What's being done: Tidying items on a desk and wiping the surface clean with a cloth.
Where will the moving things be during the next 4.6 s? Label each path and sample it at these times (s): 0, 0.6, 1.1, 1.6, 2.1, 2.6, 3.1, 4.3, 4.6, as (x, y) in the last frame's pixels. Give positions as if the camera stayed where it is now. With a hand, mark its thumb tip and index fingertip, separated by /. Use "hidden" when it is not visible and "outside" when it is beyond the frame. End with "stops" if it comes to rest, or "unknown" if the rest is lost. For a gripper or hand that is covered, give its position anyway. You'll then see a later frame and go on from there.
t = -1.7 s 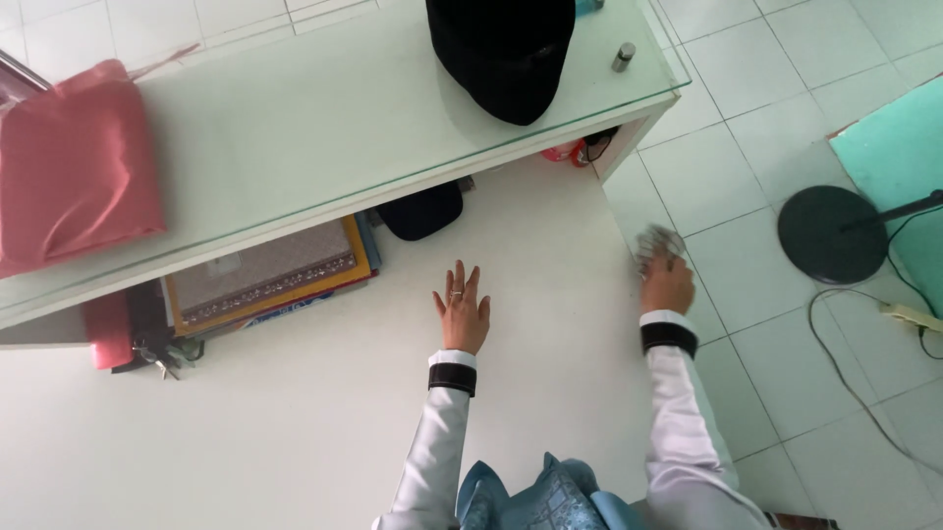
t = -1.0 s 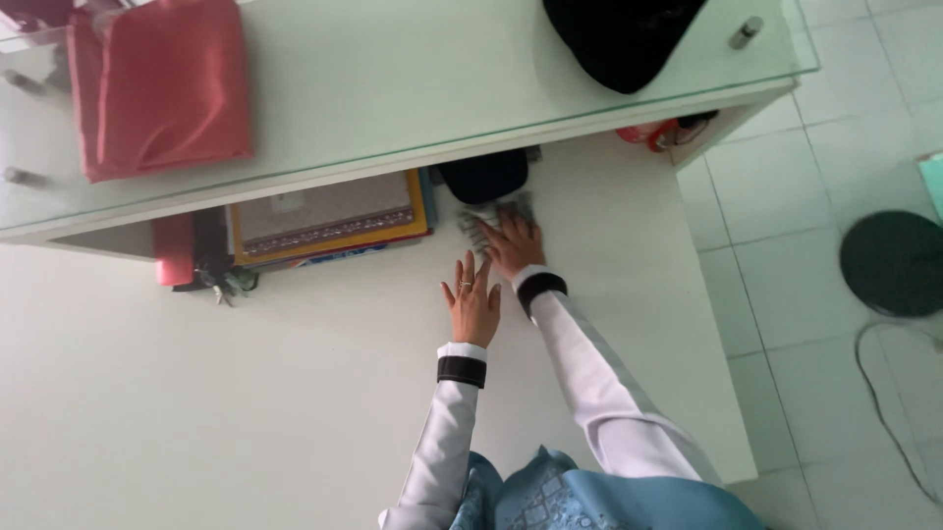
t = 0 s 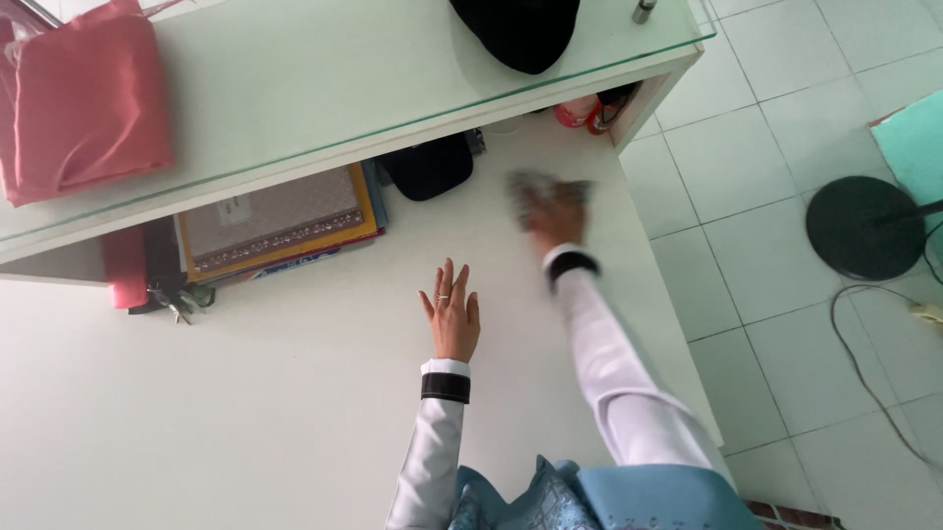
grey checkered cloth: (545, 197) (462, 283) (672, 306) (421, 383) (666, 394) (448, 401) (520, 370) (290, 378) (466, 283)
left hand: (474, 297)/(468, 268) (474, 320)/(471, 291) (486, 355)/(487, 327) (500, 382)/(503, 355) (492, 396)/(496, 368) (443, 425)/(444, 392) (354, 450)/(340, 420) (291, 418)/(269, 391) (283, 418)/(260, 396)
right hand: (538, 216)/(528, 186) (492, 284)/(485, 257) (640, 315)/(660, 289) (494, 362)/(496, 347) (627, 405)/(652, 381) (434, 420)/(446, 394) (489, 381)/(506, 353) (304, 408)/(289, 386) (448, 302)/(447, 280)

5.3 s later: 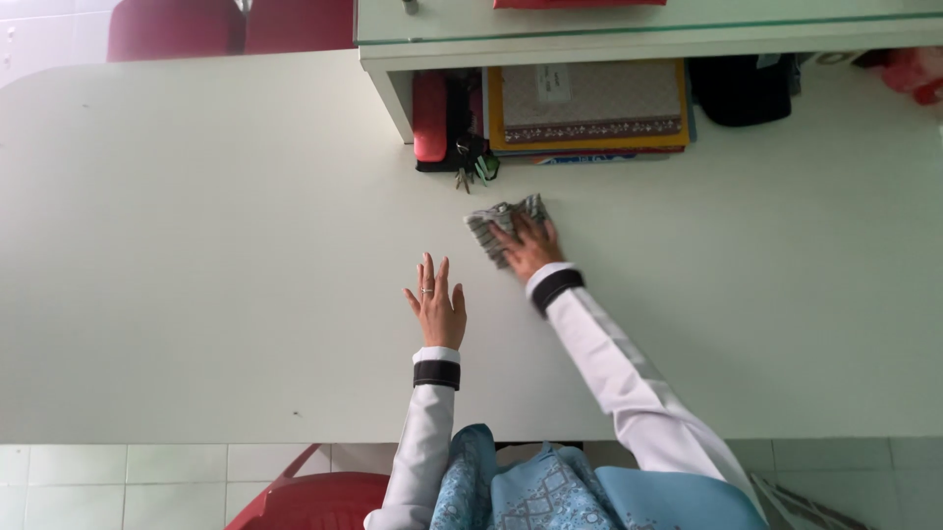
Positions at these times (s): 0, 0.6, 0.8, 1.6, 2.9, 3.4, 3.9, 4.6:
grey checkered cloth: (504, 225) (569, 242) (419, 276) (471, 339) (430, 330) (301, 338) (475, 244) (393, 215)
left hand: (457, 287)/(446, 258) (441, 305)/(434, 276) (424, 310)/(419, 280) (443, 334)/(436, 306) (259, 366)/(240, 344) (256, 353)/(235, 333) (248, 331)/(228, 309) (217, 287)/(197, 261)
right hand: (515, 242)/(507, 215) (555, 252)/(562, 246) (418, 300)/(420, 275) (451, 355)/(465, 333) (431, 327)/(437, 324) (298, 372)/(292, 340) (451, 262)/(466, 237) (376, 240)/(378, 231)

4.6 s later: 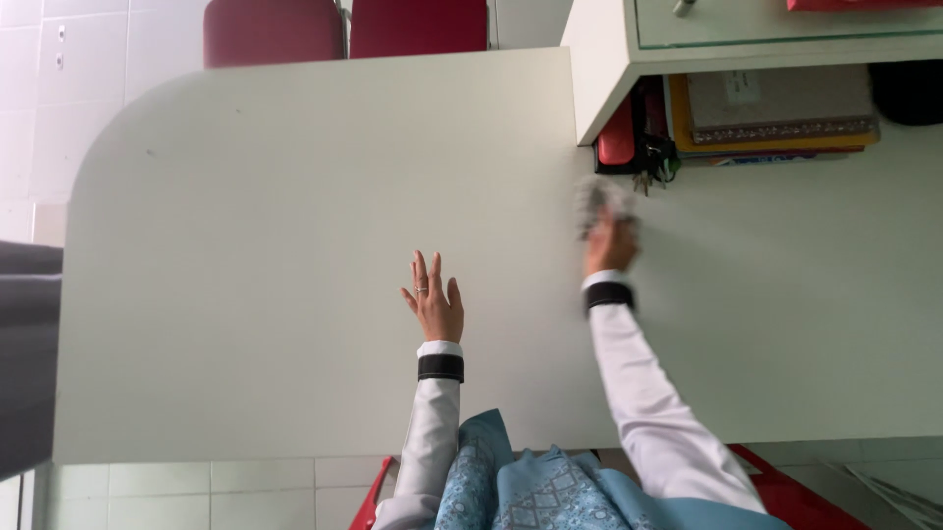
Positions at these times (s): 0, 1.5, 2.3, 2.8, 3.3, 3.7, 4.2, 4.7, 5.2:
grey checkered cloth: (604, 203) (448, 225) (548, 69) (340, 221) (466, 143) (439, 192) (397, 256) (550, 272) (380, 298)
left hand: (451, 278)/(437, 252) (405, 250)/(392, 221) (412, 217)/(397, 193) (381, 207)/(363, 183) (376, 239)/(356, 219) (365, 252)/(343, 229) (355, 268)/(337, 245) (335, 285)/(320, 259) (332, 293)/(319, 267)
right hand: (580, 229)/(584, 220) (450, 249)/(447, 227) (530, 97)/(547, 75) (381, 200)/(372, 187) (470, 169)/(465, 147) (462, 211)/(450, 195) (411, 274)/(399, 257) (536, 289)/(546, 268) (397, 318)/(394, 301)

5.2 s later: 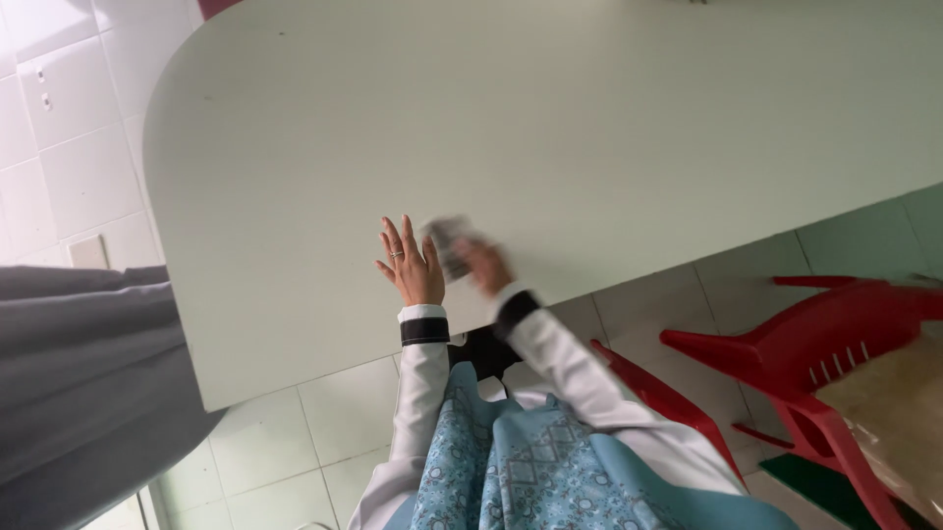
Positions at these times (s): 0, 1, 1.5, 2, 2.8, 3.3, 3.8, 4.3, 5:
grey checkered cloth: (451, 244) (570, 178) (355, 345) (456, 204) (429, 259) (350, 235) (259, 277) (426, 167) (397, 149)
left hand: (425, 239)/(403, 215) (372, 278)/(346, 262) (306, 300)/(280, 285) (256, 317)/(229, 303) (234, 326)/(209, 311) (228, 325)/(203, 311) (219, 323)/(194, 309) (219, 281)/(196, 266) (217, 264)/(196, 249)
right hand: (474, 259)/(465, 244) (565, 200)/(571, 182) (370, 351)/(350, 342) (459, 232)/(455, 206) (424, 285)/(421, 261) (360, 249)/(364, 236) (277, 299)/(259, 279) (417, 193)/(421, 165) (393, 167)/(387, 160)

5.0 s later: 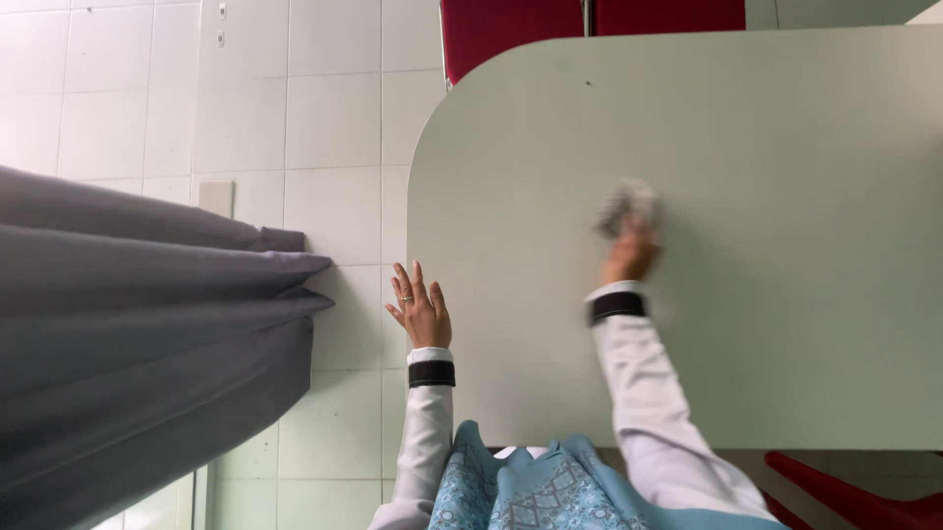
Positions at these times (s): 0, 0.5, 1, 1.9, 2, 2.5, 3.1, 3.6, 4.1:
grey checkered cloth: (629, 211) (409, 245) (693, 138) (683, 94) (657, 69) (409, 232) (732, 326) (471, 392) (695, 390)
left hand: (433, 281)/(414, 260) (437, 261)/(419, 241) (456, 237)/(440, 214) (461, 233)/(452, 211) (457, 233)/(448, 210) (460, 241)/(444, 219) (550, 324)/(545, 291) (585, 381)/(582, 344) (726, 411)/(732, 374)
right hand: (618, 226)/(613, 217) (424, 259)/(416, 239) (667, 160)/(679, 140) (663, 125)/(675, 94) (639, 106)/(645, 79) (430, 245)/(411, 228) (702, 345)/(724, 326) (554, 393)/(554, 367) (668, 407)/(670, 386)

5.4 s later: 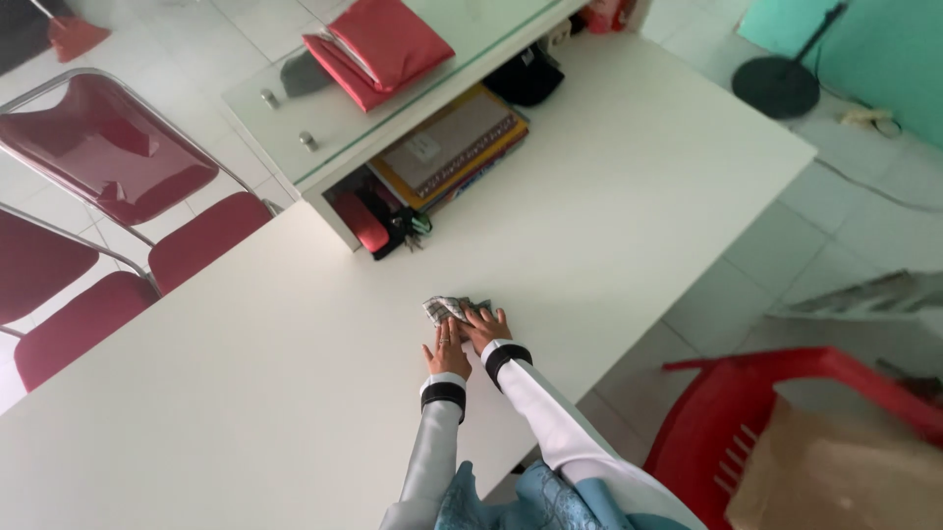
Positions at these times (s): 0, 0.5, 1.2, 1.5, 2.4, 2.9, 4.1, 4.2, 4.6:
grey checkered cloth: (454, 311) (517, 199) (584, 104) (608, 74) (667, 99) (690, 211) (687, 125) (681, 119) (646, 85)
left hand: (463, 353)/(450, 315) (524, 239)/(515, 207) (598, 133)/(576, 115) (624, 97)/(602, 83) (687, 119)/(664, 110) (721, 218)/(694, 220) (709, 130)/(693, 133) (707, 122)/(694, 125) (680, 75)/(669, 81)
right hand: (466, 330)/(453, 316) (532, 221)/(516, 205) (604, 122)/(585, 105) (629, 92)/(611, 74) (685, 118)/(664, 107) (721, 219)/(693, 220) (713, 121)/(699, 125) (704, 115)/(692, 120) (667, 86)/(657, 91)

